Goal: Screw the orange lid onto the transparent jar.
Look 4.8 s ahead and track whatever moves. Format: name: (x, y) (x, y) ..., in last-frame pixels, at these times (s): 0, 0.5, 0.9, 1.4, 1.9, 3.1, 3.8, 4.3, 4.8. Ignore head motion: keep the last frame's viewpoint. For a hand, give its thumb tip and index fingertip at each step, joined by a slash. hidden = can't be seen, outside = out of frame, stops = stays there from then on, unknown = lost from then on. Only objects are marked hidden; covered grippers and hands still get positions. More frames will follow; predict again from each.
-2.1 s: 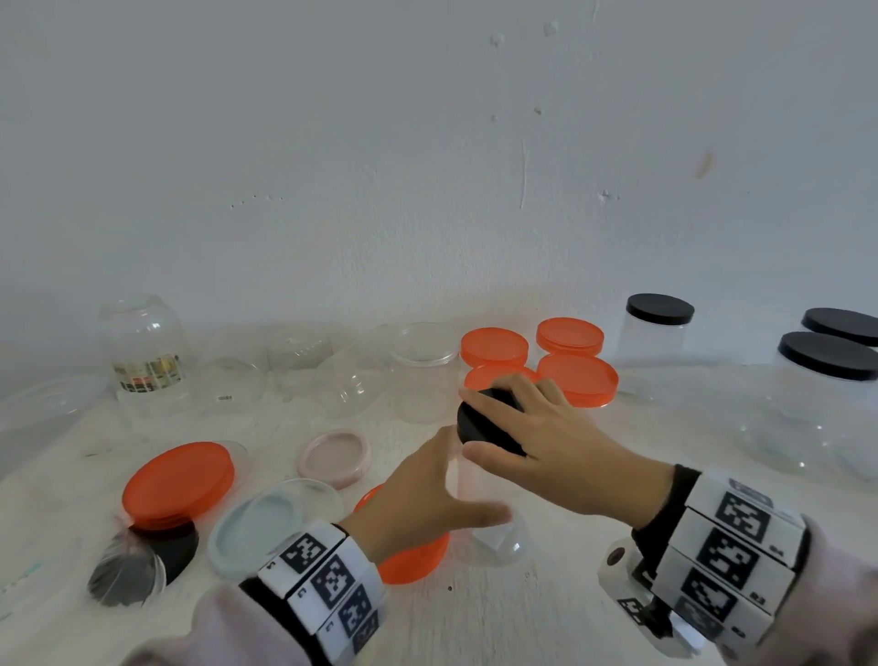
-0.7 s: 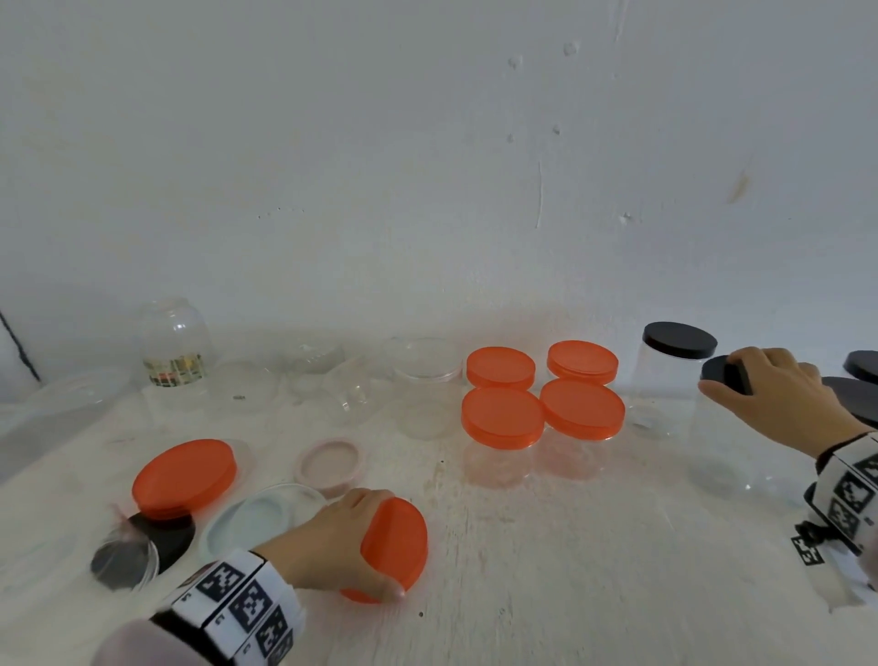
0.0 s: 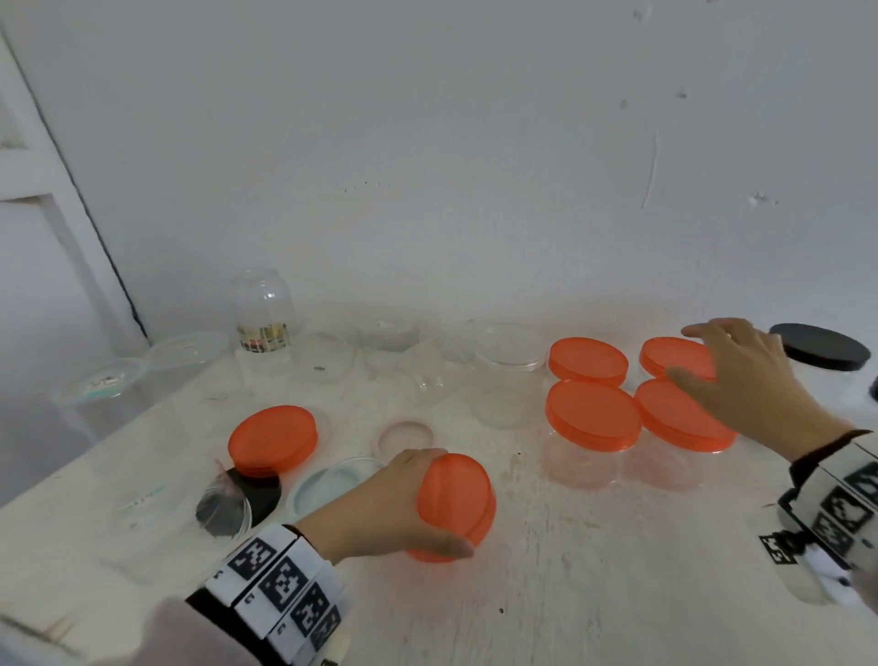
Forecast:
orange lid: (454, 505) (301, 429) (63, 430) (34, 444) (136, 413) (401, 433) (471, 498) (475, 506) (448, 504)
wide transparent jar: (148, 519) (148, 519) (148, 519) (146, 538) (241, 513) (473, 480) (473, 555) (476, 556) (457, 553)
left hand: (475, 550)/(449, 445) (351, 483)/(329, 357) (131, 454)/(123, 362) (93, 454)/(89, 371) (190, 416)/(179, 346) (439, 451)/(435, 356) (500, 538)/(498, 427) (496, 556)/(495, 422) (451, 564)/(469, 452)
right hand: (666, 375)/(681, 338) (383, 434)/(383, 381) (221, 534)/(227, 443) (135, 601)/(184, 506) (238, 579)/(282, 428) (463, 527)/(516, 450) (478, 602)/(508, 469) (487, 584)/(518, 469) (476, 559)/(446, 432)

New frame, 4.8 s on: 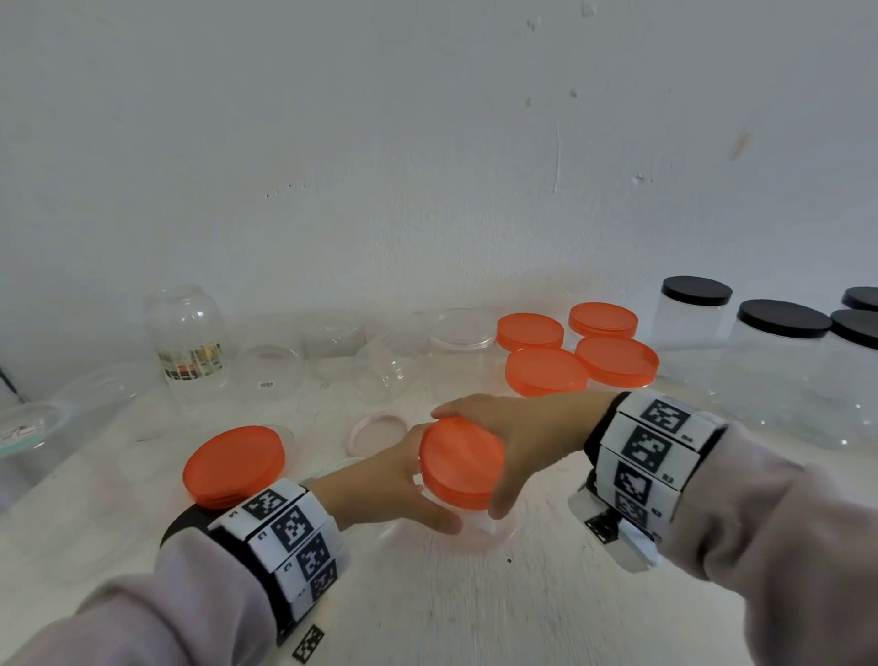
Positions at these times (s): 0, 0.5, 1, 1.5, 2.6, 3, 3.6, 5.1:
right hand: (488, 514)/(431, 410) (485, 516)/(425, 422) (480, 517)/(425, 422) (487, 506)/(432, 415) (471, 502)/(421, 431) (473, 520)/(422, 426) (489, 516)/(420, 430) (454, 506)/(437, 418)

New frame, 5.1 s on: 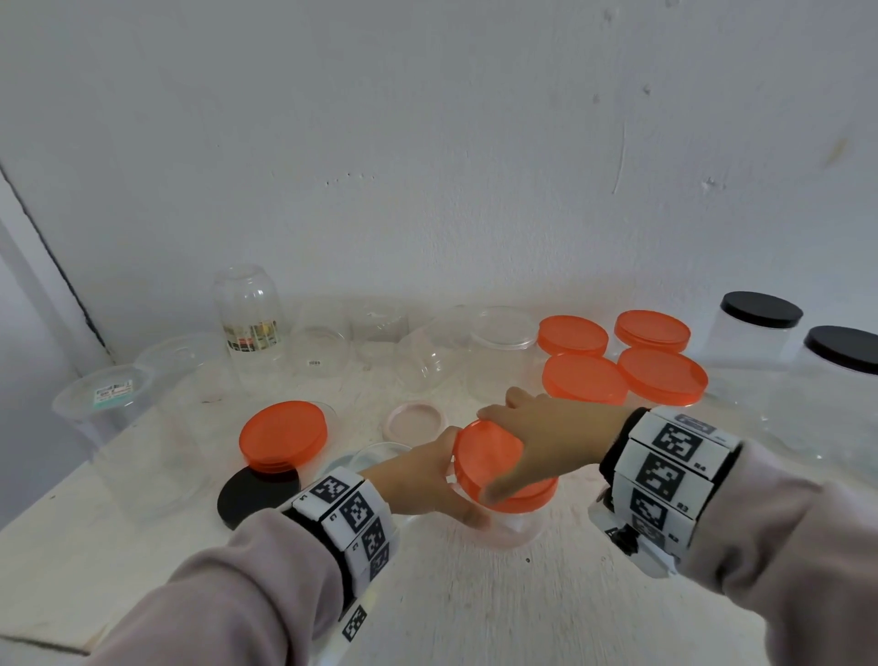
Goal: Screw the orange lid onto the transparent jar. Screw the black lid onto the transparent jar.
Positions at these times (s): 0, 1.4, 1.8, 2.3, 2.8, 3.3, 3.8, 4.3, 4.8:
orange lid: (503, 466) (490, 458) (511, 464) (670, 452) (663, 453) stops
wide transparent jar: (502, 519) (501, 517) (523, 519) (658, 499) stops
tall transparent jar: (132, 445) (132, 445) (132, 445) (138, 444) (136, 369) (194, 354) (163, 376) (164, 372) (275, 374)
black lid: (255, 494) (255, 494) (255, 494) (255, 494) (255, 494) (255, 494) (235, 498) (247, 509) (436, 425)
left hand: (491, 525)/(480, 438) (492, 521)/(483, 448) (311, 396)/(304, 346) (185, 415)/(134, 364) (104, 341)/(55, 292) (150, 325)/(140, 336) (167, 373)/(159, 385) (196, 373)/(205, 400) (323, 398)/(328, 411)
right hand: (480, 503)/(471, 416) (471, 497)/(478, 407) (504, 506)/(515, 411) (636, 467)/(676, 403) (548, 462)/(565, 386) (273, 526)/(266, 461) (242, 543)/(235, 476) (254, 551)/(252, 468) (431, 463)/(427, 392)

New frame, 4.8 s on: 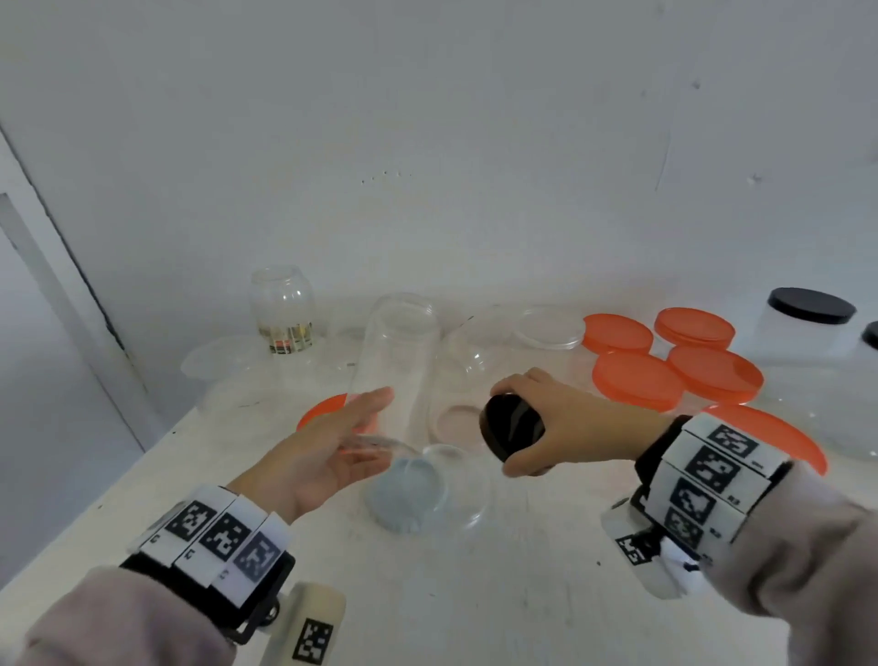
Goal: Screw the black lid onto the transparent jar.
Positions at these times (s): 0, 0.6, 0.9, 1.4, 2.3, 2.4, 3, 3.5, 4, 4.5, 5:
tall transparent jar: (394, 378) (604, 436) (633, 449) (683, 449) (654, 455) (650, 456) (647, 460) (647, 460) (648, 461) (645, 463) (639, 460)
black lid: (512, 427) (649, 347) (636, 362) (610, 381) (592, 395) stops
left hand: (396, 401)/(388, 414) (578, 510)/(529, 445) (596, 518)/(549, 440) (620, 465)/(575, 379) (618, 462)/(570, 377) stops
right hand: (504, 466)/(489, 393) (627, 362)/(618, 304) (626, 388)/(602, 315) (607, 417)/(556, 346) (606, 438)/(534, 376) (598, 438)/(536, 375) (605, 437)/(541, 367) (585, 434)/(551, 363) (561, 422)/(566, 370) (562, 424)/(568, 378) (547, 408)/(567, 374)

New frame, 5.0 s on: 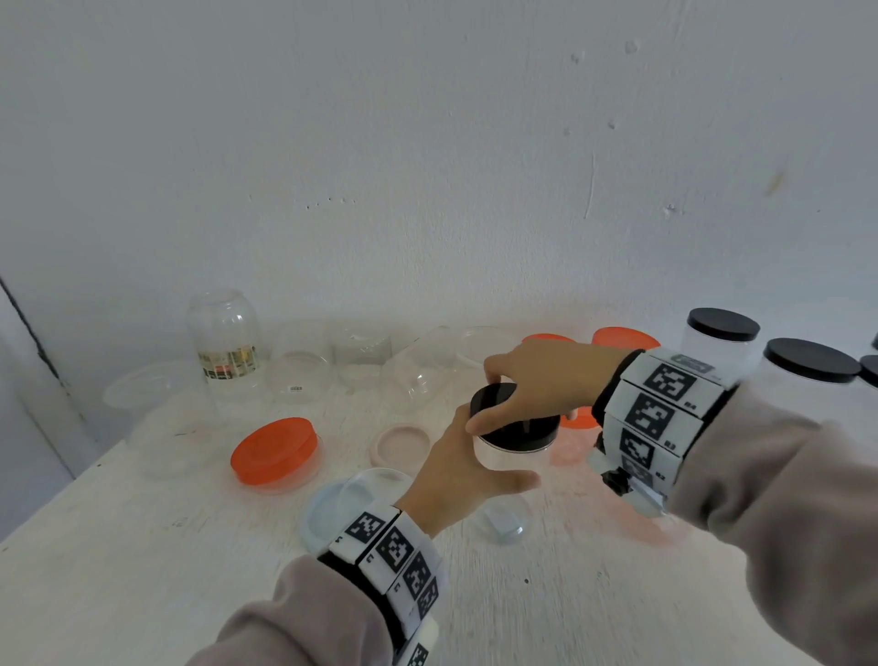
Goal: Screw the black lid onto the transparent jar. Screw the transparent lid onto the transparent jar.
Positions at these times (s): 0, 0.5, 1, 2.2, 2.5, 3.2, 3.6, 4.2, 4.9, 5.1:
tall transparent jar: (509, 477) (508, 477) (508, 478) (509, 477) (510, 477) (508, 478) (509, 478) (509, 479) (522, 481) (576, 464)
black lid: (514, 417) (514, 417) (514, 417) (512, 418) (513, 417) (512, 418) (512, 418) (510, 420) (544, 427) (624, 412)
transparent lid: (377, 492) (377, 492) (377, 492) (377, 492) (377, 492) (377, 492) (377, 492) (377, 492) (394, 508) (399, 513)
left hand: (537, 477)/(496, 401) (538, 476)/(495, 398) (538, 476)/(495, 401) (537, 476)/(496, 401) (538, 477)/(497, 402) (538, 476)/(495, 401) (538, 476)/(495, 400) (539, 473)/(497, 401) (440, 543)/(424, 458) (415, 558)/(405, 469)
right hand: (466, 428)/(492, 394) (472, 437)/(488, 392) (476, 445)/(477, 398) (488, 457)/(466, 386) (489, 457)/(482, 396) (482, 456)/(466, 392) (472, 446)/(467, 392) (489, 449)/(472, 394) (520, 461)/(512, 385) (599, 446)/(591, 357)

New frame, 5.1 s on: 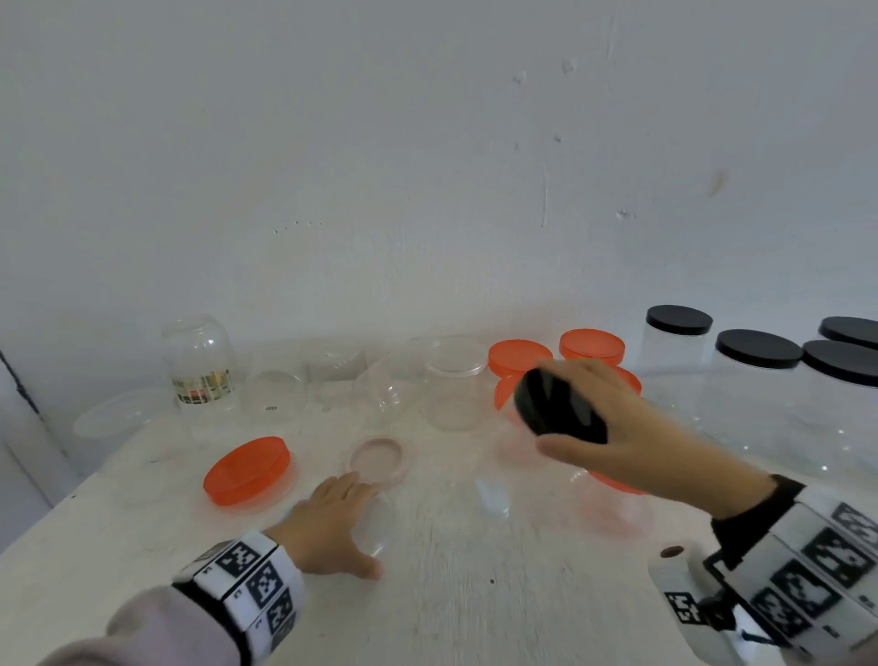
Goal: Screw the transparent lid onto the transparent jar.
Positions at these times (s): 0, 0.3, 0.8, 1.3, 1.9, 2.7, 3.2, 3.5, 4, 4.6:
tall transparent jar: (519, 460) (701, 358) (754, 434) (748, 438) hidden hidden hidden hidden hidden hidden
black lid: (560, 408) (761, 322) (769, 378) (767, 376) hidden hidden hidden hidden hidden hidden
transparent lid: (364, 522) (366, 522) (365, 522) (349, 522) (188, 469) outside outside outside outside outside
transparent plastic tub: (133, 444) (133, 444) (133, 444) (133, 444) (133, 444) (133, 444) (106, 446) (114, 459) (130, 484) (124, 487)
left hand: (384, 567)/(376, 480) (381, 563)/(374, 481) (377, 566)/(373, 482) (365, 570)/(364, 483) (234, 516)/(246, 448) outside/(7, 407) (9, 411)/(22, 387) (22, 405)/(32, 377) outside/(31, 367) (17, 381)/(27, 355)
right hand: (536, 441)/(531, 358) (720, 347)/(756, 285) (731, 398)/(764, 363) (757, 389)/(777, 379) (410, 431)/(416, 388) (87, 459)/(126, 382) (77, 470)/(137, 384) (101, 500)/(158, 409) (87, 517)/(179, 447) (93, 532)/(175, 452)

